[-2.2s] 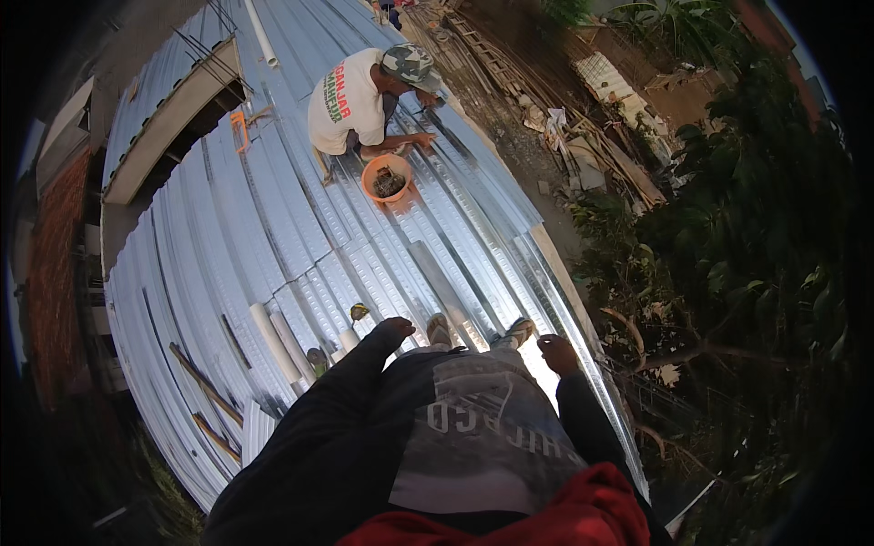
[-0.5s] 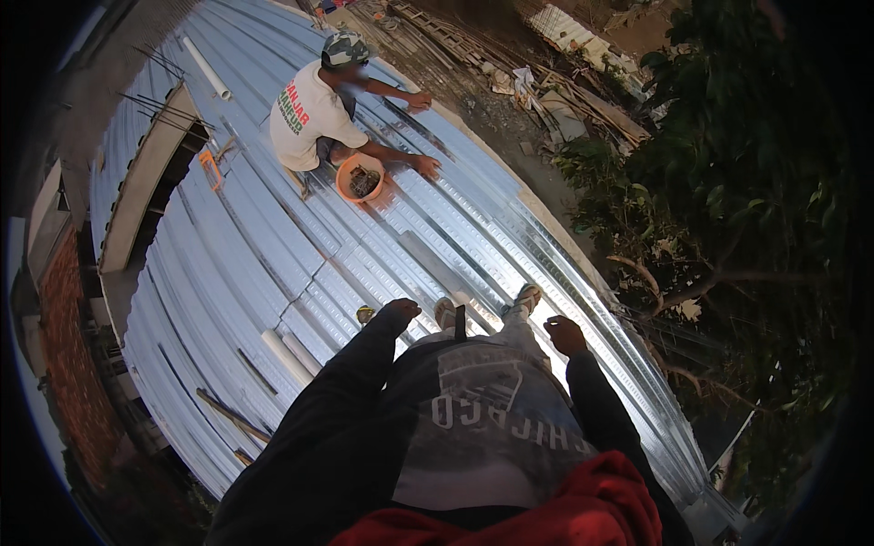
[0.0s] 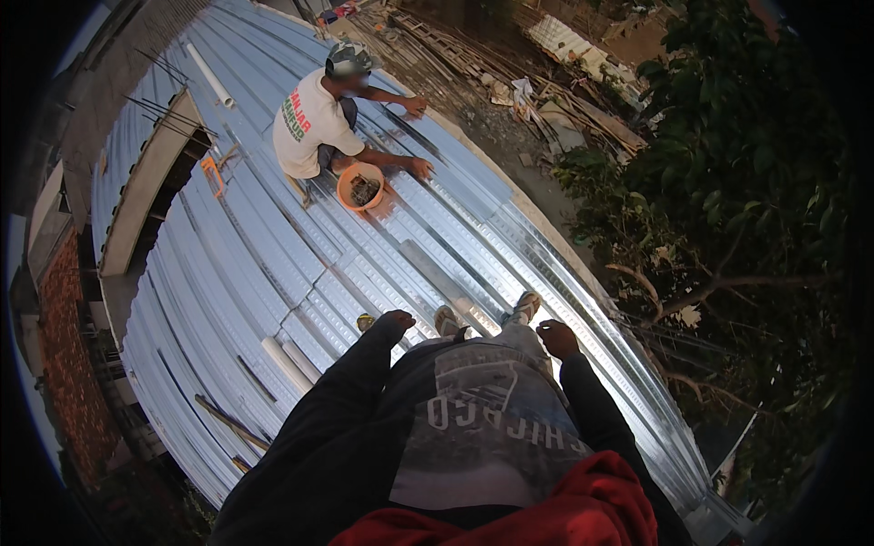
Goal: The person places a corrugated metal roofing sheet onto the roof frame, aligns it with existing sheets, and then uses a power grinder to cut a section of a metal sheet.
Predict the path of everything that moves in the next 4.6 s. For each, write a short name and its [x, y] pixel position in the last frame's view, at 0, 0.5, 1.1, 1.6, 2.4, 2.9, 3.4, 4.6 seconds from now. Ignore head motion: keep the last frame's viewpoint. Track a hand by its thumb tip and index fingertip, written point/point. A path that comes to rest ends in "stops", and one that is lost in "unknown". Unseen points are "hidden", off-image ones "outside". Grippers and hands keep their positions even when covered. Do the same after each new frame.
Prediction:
left hand: [409, 328]/[413, 317] [408, 321]/[404, 320] [405, 321]/[401, 318] [465, 323]/[456, 321] [514, 363]/[513, 348] [517, 404]/[530, 378] [511, 437]/[531, 401] [573, 423]/[555, 414]
right hand: [537, 332]/[539, 327] [528, 330]/[532, 326] [545, 305]/[547, 301] [573, 287]/[572, 284] [574, 313]/[573, 311] [580, 356]/[576, 360] [594, 378]/[594, 376] [597, 310]/[591, 301]

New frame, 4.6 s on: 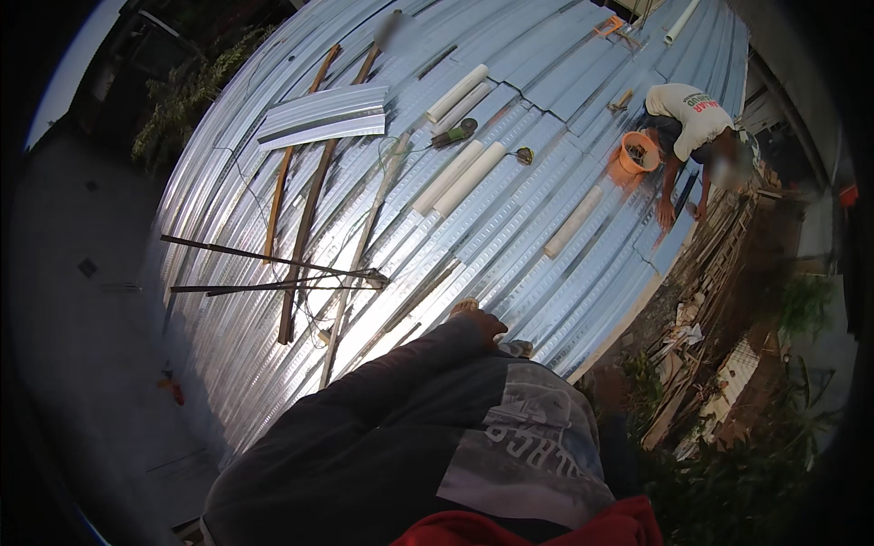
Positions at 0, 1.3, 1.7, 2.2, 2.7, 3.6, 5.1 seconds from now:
left hand: [498, 349]/[504, 329] outside [524, 454]/[540, 434] [414, 412]/[419, 406] [391, 401]/[421, 388] [378, 392]/[411, 385] [383, 387]/[418, 375]
right hand: [592, 373]/[597, 367] [568, 400]/[572, 399] [531, 438]/[535, 435] [545, 404]/[543, 403] [518, 419]/[520, 418] [501, 428]/[500, 429] [512, 427]/[509, 427]

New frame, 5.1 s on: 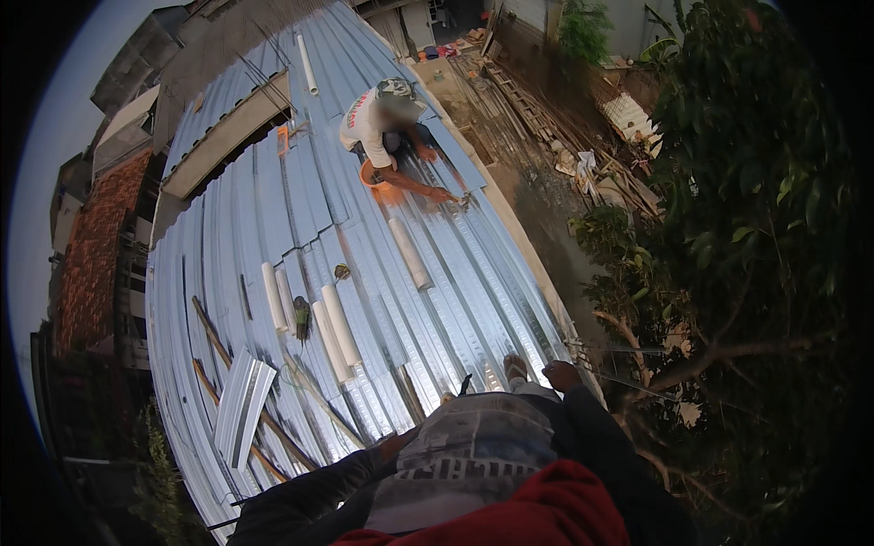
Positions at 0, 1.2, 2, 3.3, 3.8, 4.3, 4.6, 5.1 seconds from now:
left hand: [423, 465]/[431, 433] [428, 467]/[434, 431] [397, 472]/[409, 436] [407, 493]/[416, 453] [478, 508]/[465, 464] [534, 505]/[494, 469] [533, 510]/[490, 460] [525, 516]/[481, 452]
right hand: [542, 370]/[545, 372] [541, 374]/[545, 373] [535, 411]/[539, 414] [548, 417]/[547, 419] [560, 340]/[564, 339] [519, 364]/[523, 355] [517, 389]/[513, 386] [518, 380]/[517, 376]

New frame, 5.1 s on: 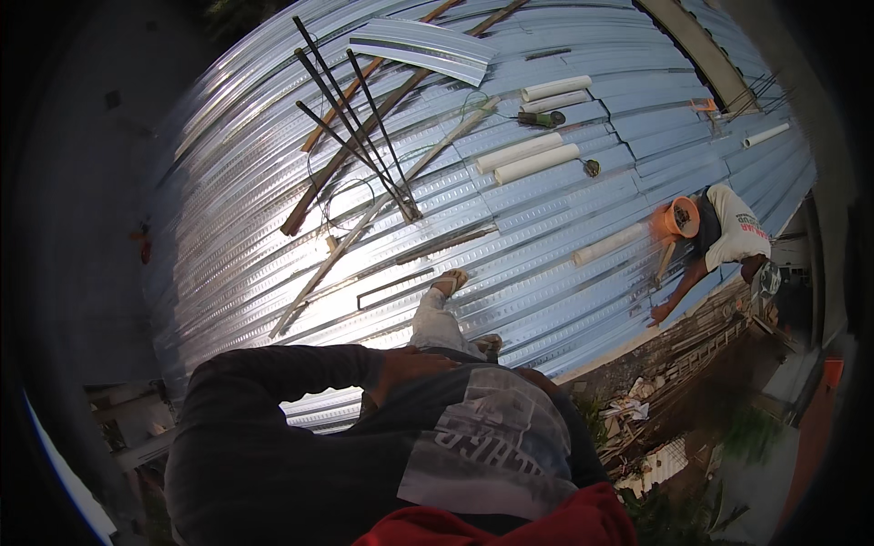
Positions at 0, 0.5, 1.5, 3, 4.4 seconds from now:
left hand: [376, 419]/[457, 368] [391, 419]/[454, 372] [407, 342]/[415, 334] [395, 362]/[401, 354] [368, 161]/[360, 150]
right hand: [507, 379]/[505, 373] [525, 391]/[529, 389] [491, 408]/[486, 414] [550, 390]/[575, 385] [541, 297]/[546, 298]

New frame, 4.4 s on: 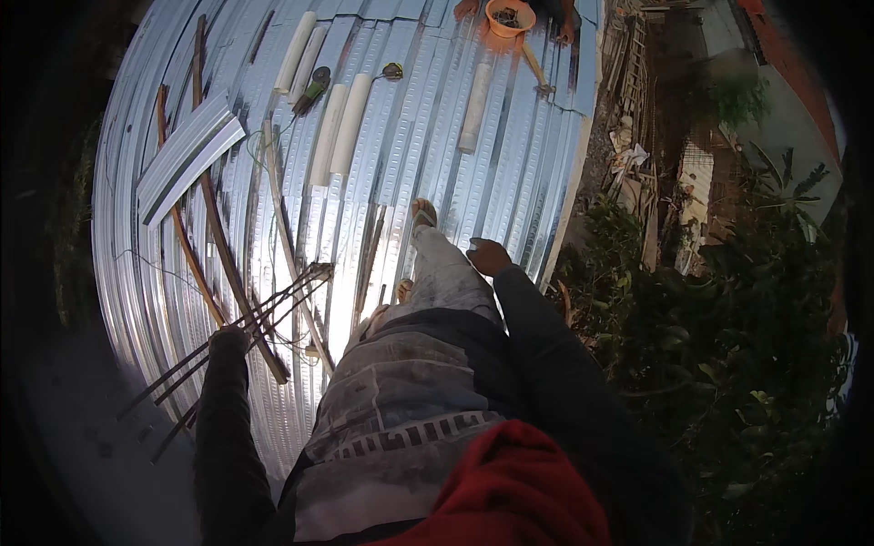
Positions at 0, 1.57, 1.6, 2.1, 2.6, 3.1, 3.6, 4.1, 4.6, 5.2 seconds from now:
short corrugated metal sheet: [187, 157] [187, 157] [187, 157] [187, 157] [187, 157] [187, 157] [198, 161] [206, 161] [200, 165] [234, 118]
left hand: [251, 336]/[237, 334] [277, 329]/[281, 336] [278, 324]/[281, 331] [249, 330]/[259, 338] [129, 286]/[138, 291] [128, 219]/[135, 221] [179, 202]/[190, 211] [174, 205]/[177, 204] [140, 197]/[145, 194] [153, 103]/[160, 99]
right hand: [467, 251]/[472, 241] [253, 114]/[256, 106] [249, 110]/[252, 101] [174, 177]/[179, 172] [190, 111]/[200, 106] [193, 175]/[209, 170] [228, 103]/[245, 93] [212, 95]/[222, 99] [199, 103]/[205, 118] [229, 144]/[246, 173]

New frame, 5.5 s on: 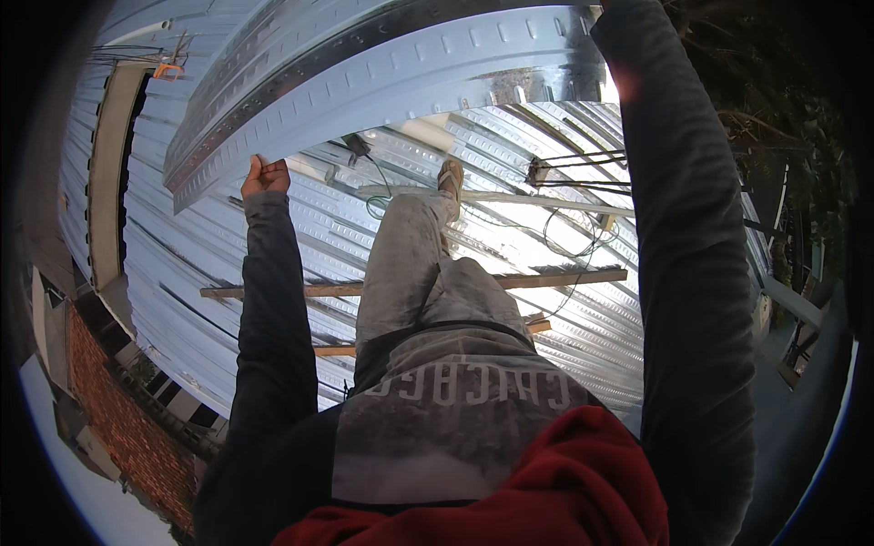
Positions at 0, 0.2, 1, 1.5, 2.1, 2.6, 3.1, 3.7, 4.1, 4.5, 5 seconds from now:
short corrugated metal sheet: [376, 61] [405, 11] [489, 57] [555, 15] [610, 23] outside outside outside outside outside outside
left hand: [250, 156]/[253, 152] [260, 110]/[264, 106] [405, 75]/[405, 74] outside outside outside outside outside outside outside outside
right hand: outside outside [644, 34]/[655, 54] [711, 48]/[709, 49] [754, 40]/[753, 54] unknown

